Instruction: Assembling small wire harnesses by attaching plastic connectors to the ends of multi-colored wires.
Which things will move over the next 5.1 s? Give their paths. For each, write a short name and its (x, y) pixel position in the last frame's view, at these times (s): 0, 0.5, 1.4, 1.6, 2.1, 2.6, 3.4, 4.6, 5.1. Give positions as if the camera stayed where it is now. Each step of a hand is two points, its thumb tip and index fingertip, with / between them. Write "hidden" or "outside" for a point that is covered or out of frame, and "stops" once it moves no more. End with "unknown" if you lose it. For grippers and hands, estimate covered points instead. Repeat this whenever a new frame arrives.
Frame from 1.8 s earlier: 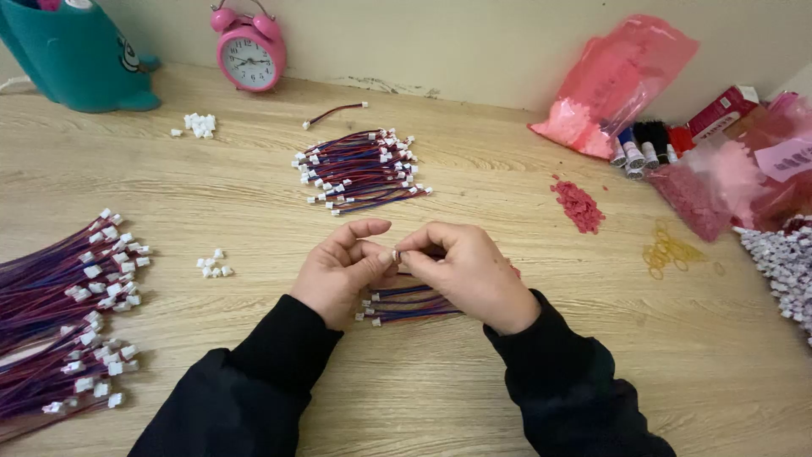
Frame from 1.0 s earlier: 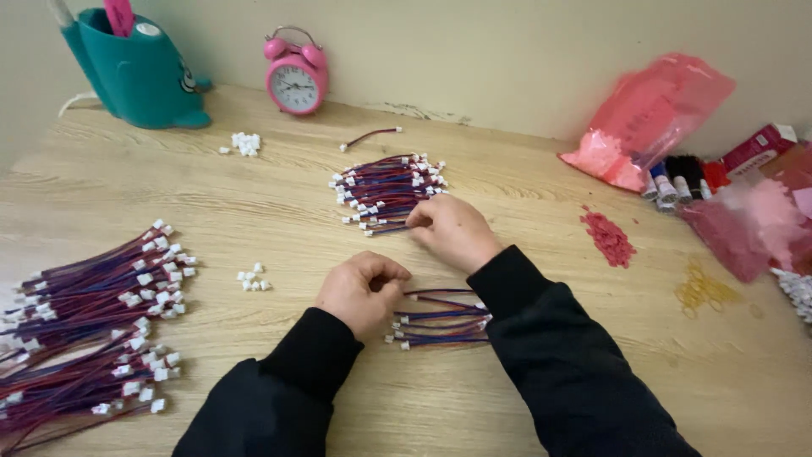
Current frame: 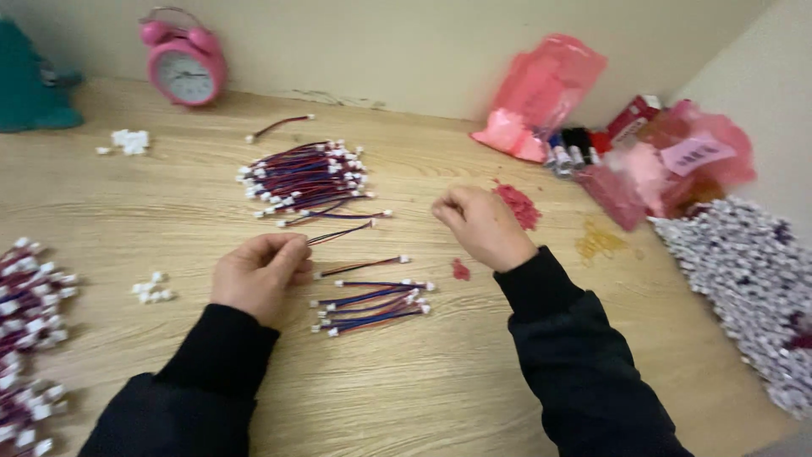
red and blue wire with white connectors: (340, 234) (348, 236) (349, 233) (344, 231) (332, 243) (333, 246) (356, 254) stops
left hand: (304, 242)/(304, 240) (306, 247)/(303, 238) (304, 243)/(306, 235) (303, 244)/(306, 235) (303, 243)/(303, 232) (310, 248)/(313, 236) (324, 253)/(316, 239) stops
right hand: (434, 211)/(437, 211) (472, 257)/(459, 253) (425, 228)/(431, 227) (364, 238)/(368, 229) (340, 246)/(333, 236) (333, 260)/(330, 240) (333, 257)/(323, 246) (327, 255)/(320, 244) (326, 253)/(322, 255)

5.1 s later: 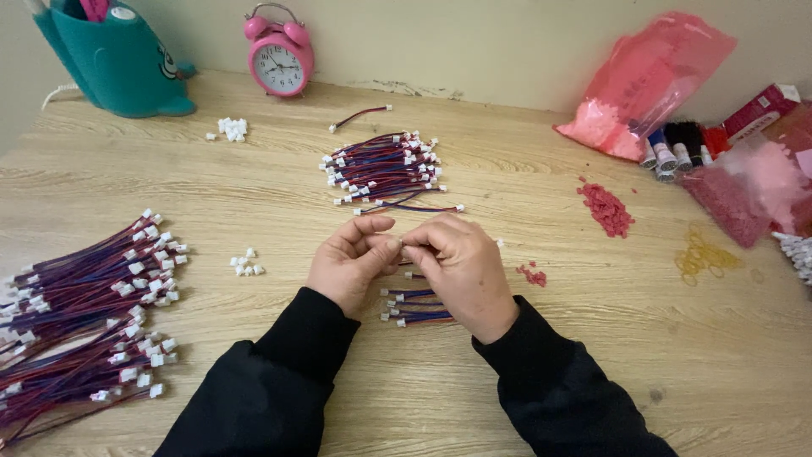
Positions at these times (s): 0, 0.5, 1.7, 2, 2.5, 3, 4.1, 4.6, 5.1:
red and blue wire with white connectors: (431, 250) (432, 254) (430, 277) (430, 277) (430, 277) (430, 277) (430, 277) hidden hidden
red and blue wire with white connectors: (401, 201) (401, 201) (393, 184) (398, 223) (411, 212) (413, 220) (400, 224) (404, 235) (418, 244)
left hand: (397, 242)/(388, 224) (401, 247)/(392, 226) (355, 224)/(342, 202) (372, 225)/(374, 213) (371, 229)/(369, 217) (374, 232)/(373, 221) (376, 231)/(375, 221) (379, 234)/(377, 222) (388, 238)/(379, 219)
right hand: (403, 245)/(399, 247) (411, 251)/(404, 245) (406, 174)/(403, 174) (411, 221)/(410, 220) (549, 243)/(547, 234) (522, 269)/(523, 261) (421, 221)/(419, 216) (399, 246)/(396, 230) (394, 244)/(388, 237)

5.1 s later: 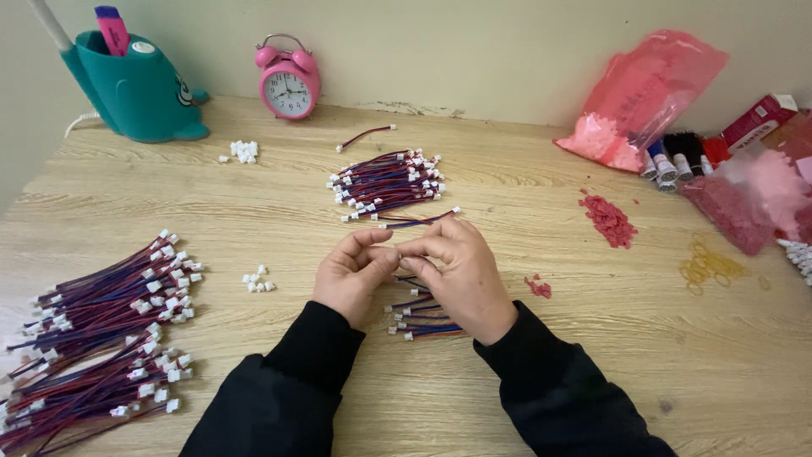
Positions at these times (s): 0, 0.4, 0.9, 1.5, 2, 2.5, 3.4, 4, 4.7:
red and blue wire with white connectors: (420, 221) (420, 221) (420, 221) (420, 221) (403, 229) (398, 236) (421, 244) stops
left hand: (396, 252)/(387, 234) (395, 258)/(388, 237) (398, 259)/(391, 236) (401, 272)/(394, 242) (369, 254)/(360, 229) (378, 243)/(373, 229) (380, 249)/(380, 240) stops
right hand: (402, 258)/(396, 251) (399, 260)/(403, 252) (412, 263)/(404, 258) (430, 241)/(423, 238) (400, 228)/(407, 223) (397, 235)/(405, 230) (528, 269)/(533, 266) (526, 261)/(531, 263) (525, 239)/(524, 238)

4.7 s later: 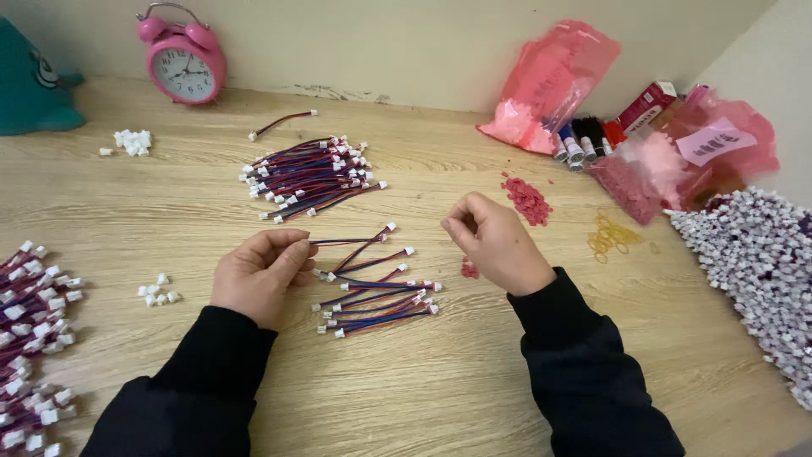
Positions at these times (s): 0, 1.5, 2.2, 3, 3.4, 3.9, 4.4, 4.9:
red and blue wire with white connectors: (346, 241) (337, 239) (350, 243) (351, 247) (362, 247) stops
red and blue wire with white connectors: (346, 198) (346, 198) (346, 198) (346, 198) (346, 198) (342, 202) (339, 226) (343, 220)
left hand: (305, 244)/(305, 234) (299, 239)/(297, 229) (312, 244)/(300, 227) (314, 249)/(302, 230) (328, 258)/(316, 230) (309, 248)/(300, 227) (302, 235)/(302, 226) (295, 246)/(297, 229)
right hand: (451, 223)/(450, 222) (318, 243)/(312, 231) (313, 249)/(311, 239) (323, 251)/(314, 243) (346, 211)/(344, 204) (364, 199)/(369, 193) (372, 221)/(377, 220) (487, 244)/(475, 244)

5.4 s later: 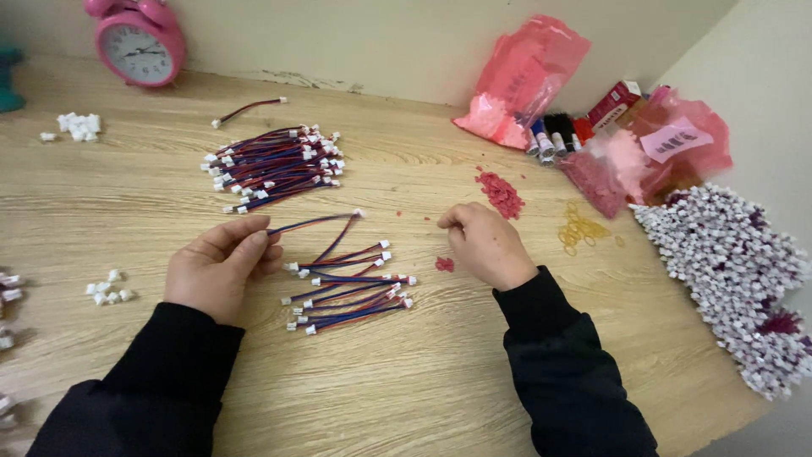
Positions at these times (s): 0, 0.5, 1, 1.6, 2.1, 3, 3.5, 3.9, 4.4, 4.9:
red and blue wire with white connectors: (315, 220) (310, 239) (311, 236) (315, 222) (297, 233) (301, 235) (314, 241) (313, 247) (334, 241) (334, 241)
left hand: (262, 238)/(264, 221) (258, 230)/(263, 221) (260, 231)/(265, 222) (272, 238)/(271, 226) (278, 237)/(270, 221) (279, 244)/(270, 223) (282, 244)/(267, 221) (282, 246)/(274, 222) (290, 253)/(279, 227) (248, 227)/(229, 209)
right hand: (455, 230)/(443, 227) (401, 212)/(406, 209) (402, 199)/(404, 199) (396, 197)/(403, 198) (293, 239)/(281, 230) (281, 241)/(282, 227) (286, 241)/(280, 239) (286, 248)/(280, 246) (307, 192)/(313, 180) (325, 195)/(328, 192)

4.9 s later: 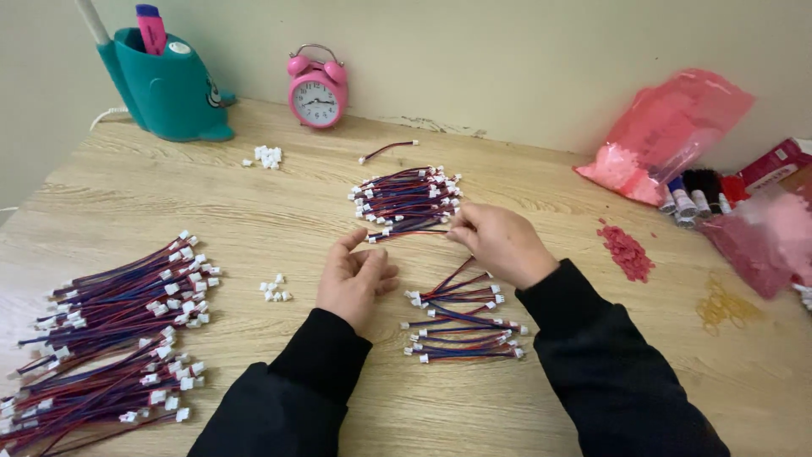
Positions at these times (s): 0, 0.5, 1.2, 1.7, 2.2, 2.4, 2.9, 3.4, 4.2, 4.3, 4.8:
red and blue wire with white connectors: (419, 232) (437, 254) (437, 262) (432, 264) (424, 263) (422, 263) (417, 264) (411, 262) (426, 263) stops
left hand: (380, 253)/(365, 234) (390, 261)/(392, 250) (393, 264)/(395, 251) (394, 262)/(398, 253) (395, 262)/(399, 254) (396, 263)/(399, 252) (396, 260)/(398, 251) (394, 259)/(394, 248) (390, 258)/(386, 245) stops
right hand: (452, 234)/(455, 231) (541, 231)/(541, 230) (540, 262)/(547, 265) (468, 244)/(472, 246) (445, 249)/(439, 237) (440, 251)/(437, 237) (429, 250)/(423, 247) (417, 261)/(414, 252) (398, 260)/(402, 254) stops

